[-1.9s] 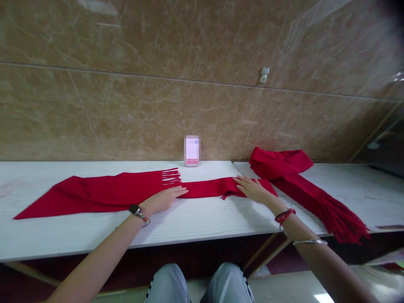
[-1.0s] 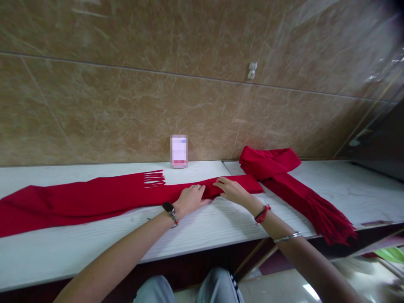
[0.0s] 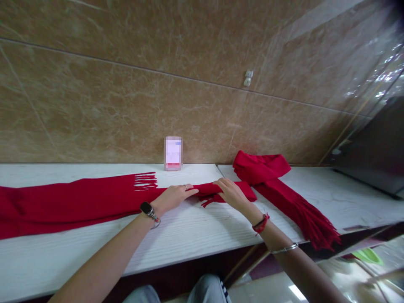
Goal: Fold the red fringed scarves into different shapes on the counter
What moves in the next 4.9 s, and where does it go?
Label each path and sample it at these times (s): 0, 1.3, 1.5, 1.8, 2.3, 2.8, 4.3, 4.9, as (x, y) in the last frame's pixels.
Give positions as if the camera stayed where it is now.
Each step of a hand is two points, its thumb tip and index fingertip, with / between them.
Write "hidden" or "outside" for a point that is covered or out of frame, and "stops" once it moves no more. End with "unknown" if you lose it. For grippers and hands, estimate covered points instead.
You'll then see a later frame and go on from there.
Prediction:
left hand: (186, 193)/(198, 191) (186, 190)/(203, 187) (181, 196)/(201, 193) (189, 202)/(201, 198) (195, 205)/(200, 197) (193, 202)/(197, 193) (104, 212)/(133, 204) (107, 220)/(142, 208)
right hand: (219, 190)/(213, 185) (236, 198)/(224, 191) (235, 200)/(222, 194) (228, 194)/(220, 189) (233, 196)/(227, 190) (214, 193)/(210, 184) (187, 201)/(183, 203) (177, 207)/(164, 203)

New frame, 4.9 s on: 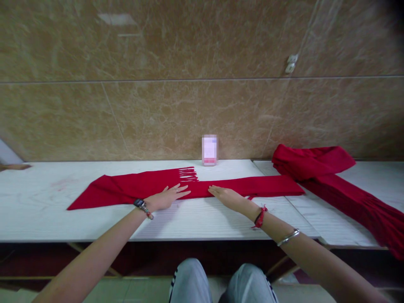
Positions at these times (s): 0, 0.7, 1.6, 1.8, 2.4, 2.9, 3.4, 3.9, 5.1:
red fringed scarf: (198, 189) (186, 192) (194, 190) (196, 188) (218, 164) (277, 171) (277, 179) (277, 180) (281, 180)
left hand: (168, 200)/(190, 193) (154, 197)/(160, 188) (197, 183)/(196, 184) (199, 181)/(199, 182) (224, 154)/(227, 150) (286, 161)/(281, 150) (260, 183)/(270, 177) (259, 177)/(270, 176) (259, 191)/(279, 189)
right hand: (218, 195)/(207, 191) (192, 202)/(186, 192) (206, 194)/(200, 193) (206, 192)/(202, 190) (235, 166)/(221, 155) (298, 173)/(281, 162) (296, 179)/(283, 171) (301, 182)/(286, 174) (307, 186)/(289, 176)

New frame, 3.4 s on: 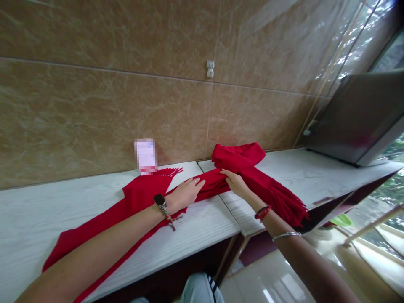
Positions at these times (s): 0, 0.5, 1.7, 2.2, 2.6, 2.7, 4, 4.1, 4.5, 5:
red fringed scarf: (211, 182) (211, 183) (215, 182) (214, 183) (214, 183) (212, 184) (209, 190) (210, 190) (172, 205) (154, 217)
left hand: (194, 190)/(205, 181) (193, 184)/(204, 181) (195, 199)/(213, 192) (193, 195)/(209, 190) (192, 196)/(210, 186) (192, 198)/(211, 187) (206, 190)/(204, 179) (207, 194)/(205, 182) (136, 200)/(145, 191) (111, 211)/(124, 193)
right hand: (227, 178)/(217, 172) (230, 181)/(219, 175) (236, 183)/(224, 176) (237, 187)/(224, 178) (232, 183)/(219, 175) (223, 179)/(213, 173) (211, 182)/(205, 176) (212, 185)/(207, 181) (179, 191)/(174, 181) (159, 214)/(154, 202)

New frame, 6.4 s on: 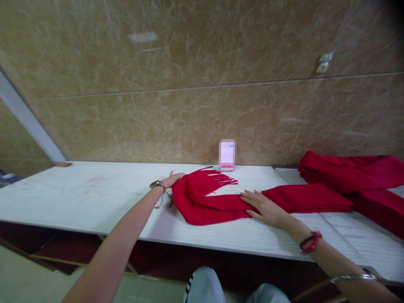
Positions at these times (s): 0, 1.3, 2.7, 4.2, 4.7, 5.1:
red fringed scarf: (229, 206) (224, 203) (225, 205) (222, 201) (223, 202) (221, 198)
left hand: (185, 177)/(189, 180) (161, 190)/(159, 177) (151, 206)/(161, 203) (186, 204)/(199, 199) (189, 210)/(205, 206) (187, 201)/(203, 199)
right hand: (246, 211)/(238, 198) (248, 205)/(237, 197) (252, 214)/(238, 209) (248, 207)/(234, 201) stops

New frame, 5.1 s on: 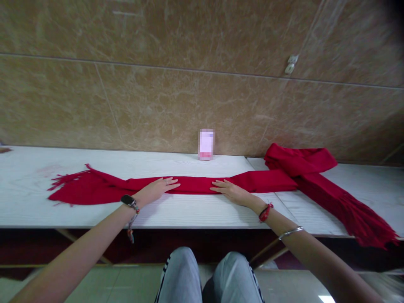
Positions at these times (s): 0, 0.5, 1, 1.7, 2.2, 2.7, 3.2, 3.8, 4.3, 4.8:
left hand: (164, 190)/(180, 187) (167, 195)/(183, 192) (193, 191)/(202, 186) (224, 188)/(229, 183) (227, 193)/(231, 186) (227, 191)/(229, 184) (189, 199)/(193, 188) (103, 193)/(117, 182) (108, 183)/(115, 175) (104, 177)/(111, 176)
right hand: (222, 193)/(210, 190) (224, 192)/(210, 192) (217, 194)/(208, 186) (246, 180)/(241, 170) (254, 190)/(244, 182) (245, 187)/(237, 181) (216, 187)/(215, 183) (162, 200)/(155, 192) (146, 194)/(141, 188) (148, 188)/(136, 184)

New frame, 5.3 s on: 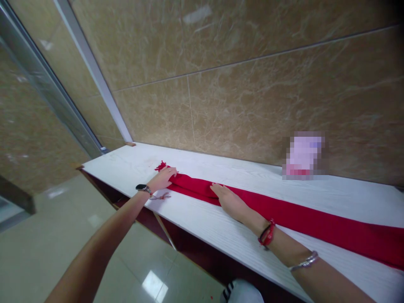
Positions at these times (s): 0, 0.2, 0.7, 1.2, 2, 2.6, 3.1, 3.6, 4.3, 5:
red fringed scarf: (281, 213) (281, 213) (281, 214) (281, 215) (284, 213) (277, 209) (290, 212) (292, 212) (293, 214) (287, 214)
left hand: (169, 180)/(176, 178) (166, 173)/(176, 170) (154, 174)/(164, 166) (151, 179)/(164, 169) (189, 196)/(199, 188) (197, 178)/(204, 176) (163, 184)/(175, 177) (166, 184)/(181, 178) (194, 191)/(199, 182) (163, 180)/(173, 178)
right hand: (222, 197)/(209, 187) (221, 198)/(209, 191) (220, 197)/(207, 191) (218, 198)/(205, 194) (230, 198)/(216, 191) (238, 183)/(229, 181) (246, 208)/(229, 201) (247, 214)/(228, 208) (234, 214)/(227, 198) (223, 209)/(220, 197)

